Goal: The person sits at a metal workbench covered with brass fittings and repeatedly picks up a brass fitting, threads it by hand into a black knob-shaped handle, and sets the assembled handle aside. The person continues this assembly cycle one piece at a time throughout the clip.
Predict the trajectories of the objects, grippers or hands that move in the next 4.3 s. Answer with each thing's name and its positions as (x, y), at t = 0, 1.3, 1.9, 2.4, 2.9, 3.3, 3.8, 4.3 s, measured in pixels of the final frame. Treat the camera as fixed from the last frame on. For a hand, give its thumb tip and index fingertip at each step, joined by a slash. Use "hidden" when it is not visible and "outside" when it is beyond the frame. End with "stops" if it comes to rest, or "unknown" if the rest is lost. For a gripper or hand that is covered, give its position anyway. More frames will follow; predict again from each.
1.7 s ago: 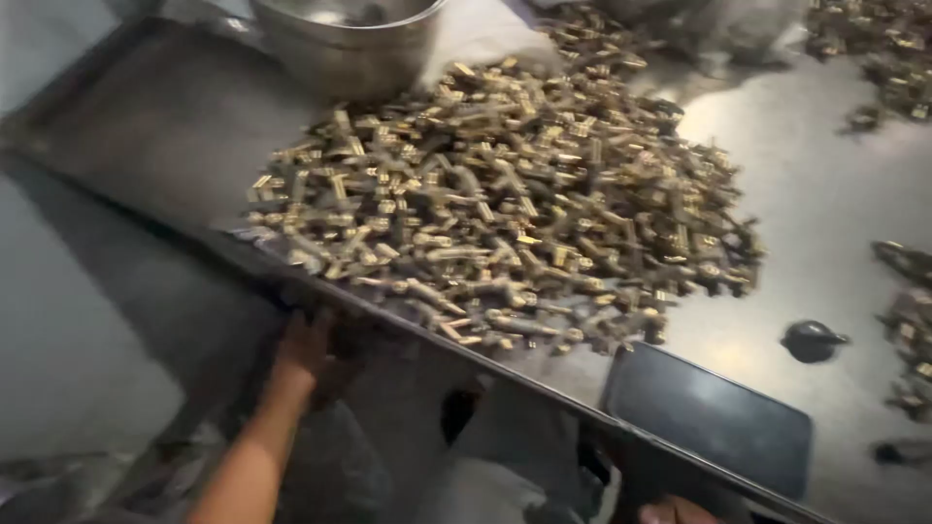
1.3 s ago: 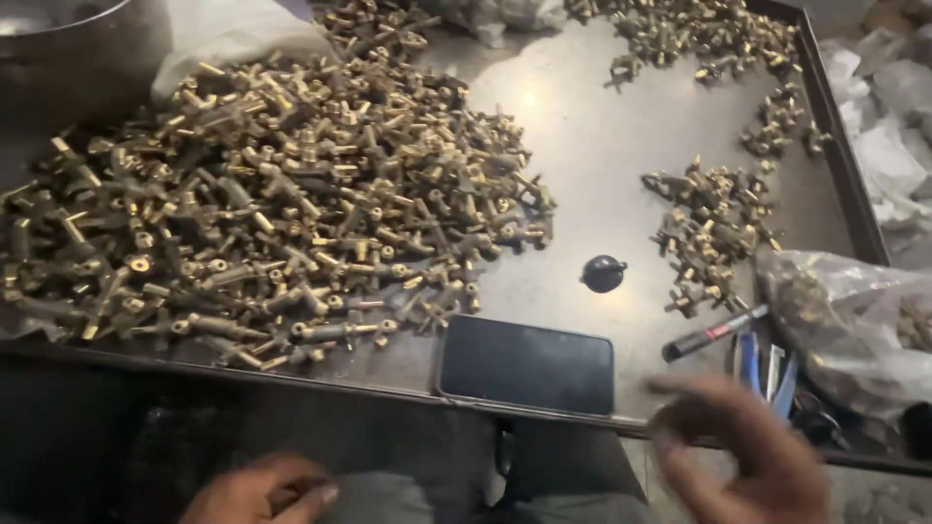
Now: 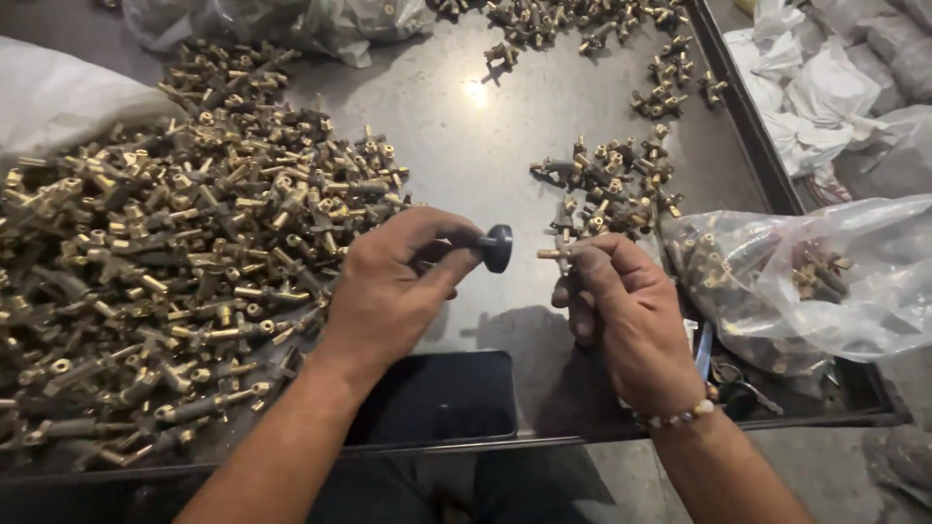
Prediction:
black knob: (495, 247) (512, 272) (513, 279) (524, 285) (534, 289) (486, 245) (493, 257) (490, 261)
brass fitting: (568, 255) (546, 270) (543, 278) (548, 290) (563, 292) (364, 110) hidden hidden
left hand: (478, 263)/(476, 241) (493, 290)/(495, 266) (496, 291)/(498, 265) (500, 300)/(507, 281) (506, 306)/(512, 284) (468, 263)/(455, 244) (479, 271)/(465, 256) (478, 273)/(466, 258)
right hand: (588, 257)/(568, 260) (556, 280)/(541, 272) (548, 287)/(538, 269) (553, 285)/(540, 291) (568, 275)/(557, 298) (542, 124)/(538, 54) (589, 216)/(565, 204) (559, 224)/(551, 212)

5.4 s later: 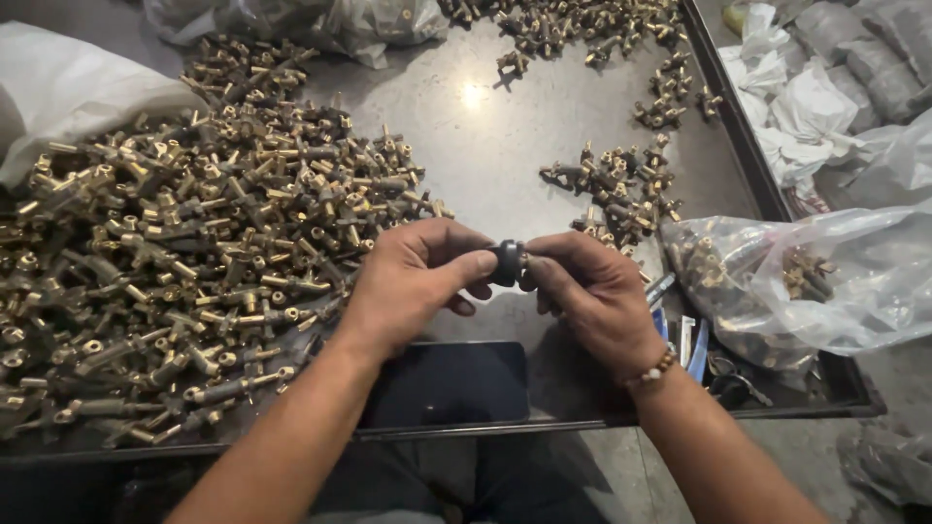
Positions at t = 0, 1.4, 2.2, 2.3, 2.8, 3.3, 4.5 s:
black knob: (505, 263) (495, 249) (500, 232) (504, 233) (493, 251) (518, 259) (496, 236)
brass fitting: hidden (536, 232) (536, 234) (536, 236) (518, 249) (542, 263) hidden
left hand: (490, 264)/(492, 252) (485, 262)/(477, 248) (487, 242)/(485, 223) (488, 244)/(488, 225) (480, 248)/(488, 239) (502, 273)/(504, 254) (485, 252)/(480, 231)
right hand: (539, 263)/(524, 257) (549, 255)/(540, 229) (550, 240)/(538, 236) (547, 242)/(533, 244) (528, 258)/(523, 246) (549, 244)/(547, 279) (565, 224)/(555, 225)

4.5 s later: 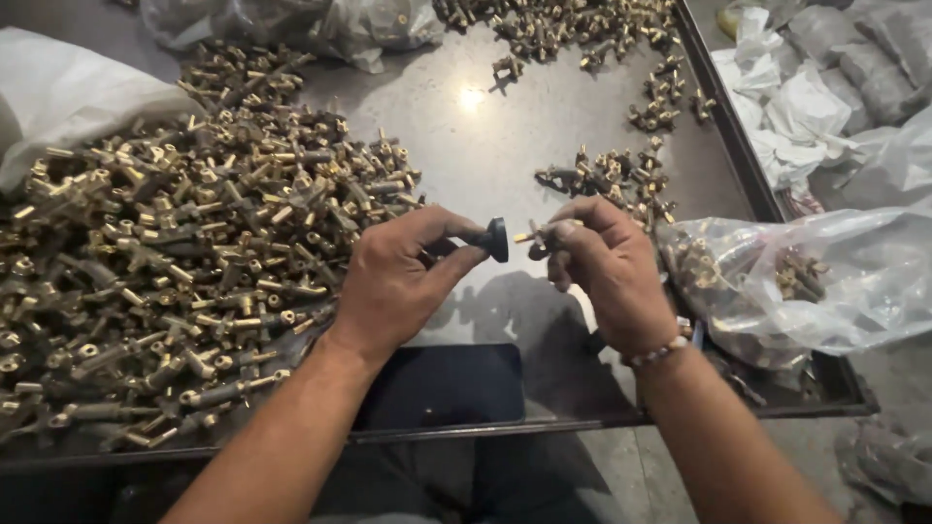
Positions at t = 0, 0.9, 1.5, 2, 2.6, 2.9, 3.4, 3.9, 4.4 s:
black knob: (494, 239) (489, 252) (479, 235) (486, 245) (443, 360) (496, 385) (485, 249) (484, 268) (505, 270)
black smartphone: (440, 387) (440, 387) (440, 387) (440, 387) (440, 387) (500, 390) (545, 388) stops
brass fitting: (545, 237) (519, 253) hidden hidden hidden hidden hidden hidden hidden
brass fitting: hidden hidden hidden hidden (590, 265) (570, 267) (523, 243) (511, 266) (524, 267)
left hand: (482, 255)/(478, 233) (474, 262)/(479, 249) (464, 251)/(461, 228) (473, 256)/(464, 237) (430, 377)/(416, 364) (481, 397)/(469, 382) (472, 267)/(467, 246) (468, 277)/(466, 258) (483, 283)/(488, 262)
right hand: (562, 226)/(553, 227) (524, 266)/(525, 251) (545, 147)/(555, 92) (610, 270)/(631, 257) (597, 264)/(600, 259) (579, 261)/(579, 258) (543, 243)/(535, 229) (521, 280)/(519, 262) (538, 262)/(525, 260)

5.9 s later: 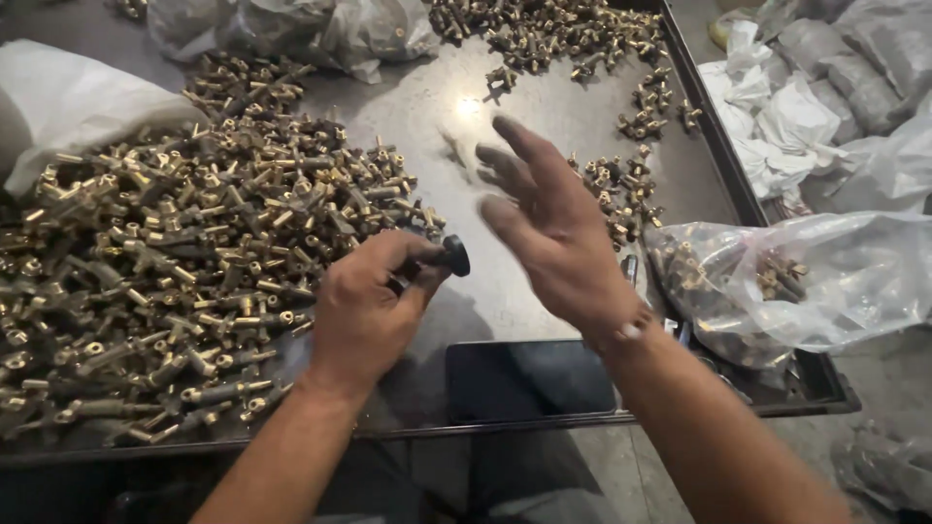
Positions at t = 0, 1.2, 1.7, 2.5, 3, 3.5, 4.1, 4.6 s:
black knob: (453, 256) (467, 273) (467, 276) (432, 243) (434, 255) (435, 250) (463, 294) (380, 357)
brass fitting: hidden (503, 274) (499, 271) (410, 139) hidden hidden hidden hidden
small heap of brass fittings: (620, 196) (620, 196) (620, 196) (620, 196) (586, 209) (539, 241) (596, 253) (596, 253)
brass fitting: hidden hidden hidden hidden hidden (491, 207) (494, 197) (521, 239)
left hand: (442, 270)/(434, 252) (460, 288)/(461, 269) (453, 288)/(460, 268) (420, 258)/(407, 241) (426, 269)/(415, 251) (424, 268)/(416, 251) (441, 309)/(437, 293) (375, 371)/(363, 351)
right hand: (525, 190)/(526, 157) (512, 288)/(505, 272) (506, 285)/(503, 271) (450, 165)/(449, 134) (589, 164)/(624, 149) (511, 248)/(508, 228) (490, 208)/(501, 200) (516, 253)/(525, 242)

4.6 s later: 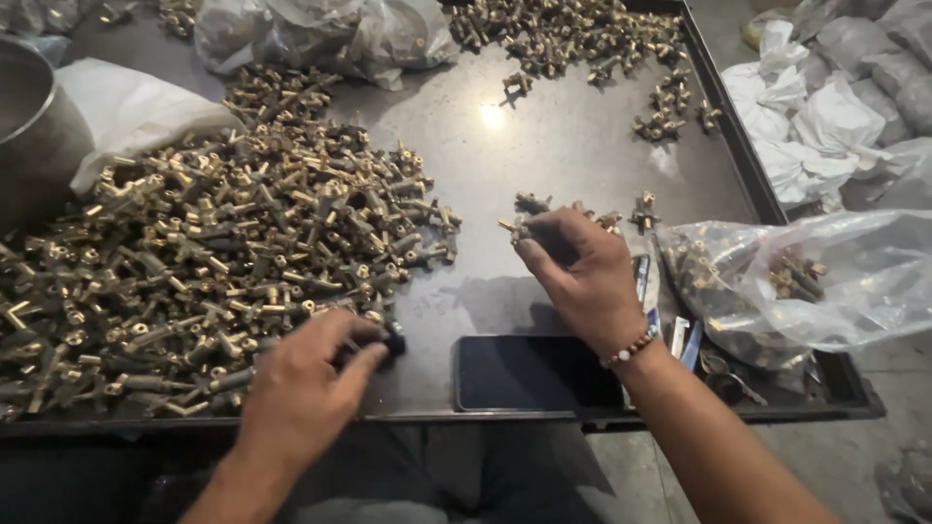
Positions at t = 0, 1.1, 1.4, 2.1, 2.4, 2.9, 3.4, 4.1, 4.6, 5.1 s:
black knob: (390, 341) (476, 262) (479, 271) (474, 286) (489, 281) (472, 263) (467, 268) (480, 267) (477, 287) (489, 276)
brass fitting: (527, 231) (521, 266) (517, 272) (498, 284) (517, 283) hidden hidden hidden hidden hidden
brass fitting: (533, 205) (533, 205) (533, 205) (533, 205) (533, 205) (540, 197) (545, 191) (519, 267) (500, 283) (532, 276)
left hand: (385, 353)/(375, 334) (465, 276)/(466, 259) (465, 280)/(465, 263) (458, 279)/(467, 269) (473, 290)/(474, 270) (458, 277)/(452, 260) (456, 281)/(448, 261) (468, 282)/(467, 262) (459, 285)/(471, 274) (478, 292)/(475, 274)
right hand: (523, 245)/(532, 235) (518, 287)/(516, 265) (517, 289)/(514, 268) (503, 297)/(500, 277) (520, 286)/(514, 280) (506, 171)/(511, 132) (534, 205)/(546, 198) (530, 275)/(527, 264) (511, 299)/(512, 281) (543, 268)/(538, 269)

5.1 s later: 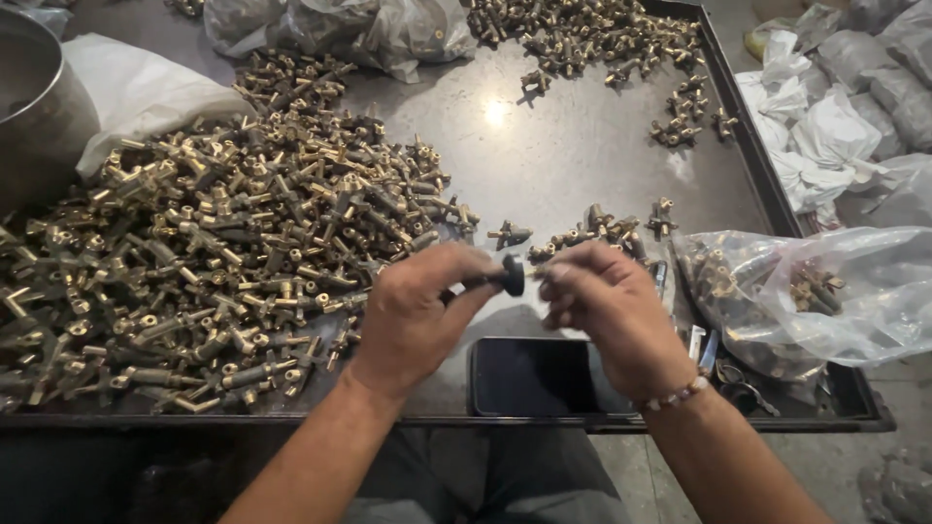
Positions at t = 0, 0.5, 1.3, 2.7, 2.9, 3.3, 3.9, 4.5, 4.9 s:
black knob: (510, 275) (480, 251) (490, 259) (498, 259) (501, 266) (462, 241) (479, 259) (495, 265) (492, 290)
brass fitting: (510, 234) (513, 230) (529, 262) (536, 257) (537, 267) (573, 197) hidden hidden hidden
brass fitting: hidden hidden hidden hidden hidden (557, 258) (543, 241) (530, 264) (518, 286)
left hand: (497, 291)/(496, 272) (467, 265)/(458, 247) (477, 269)/(474, 253) (482, 272)/(480, 260) (486, 275)/(483, 263) (455, 254)/(451, 243) (469, 271)/(459, 254) (481, 277)/(476, 258) (472, 285)/(481, 276)
right hand: (561, 266)/(555, 267) (520, 232)/(513, 205) (537, 279)/(528, 263) (569, 255)/(533, 237) (558, 262)/(533, 251) (579, 187)/(565, 178) (536, 252)/(545, 238) (540, 267)/(532, 254) (529, 302)/(527, 284)

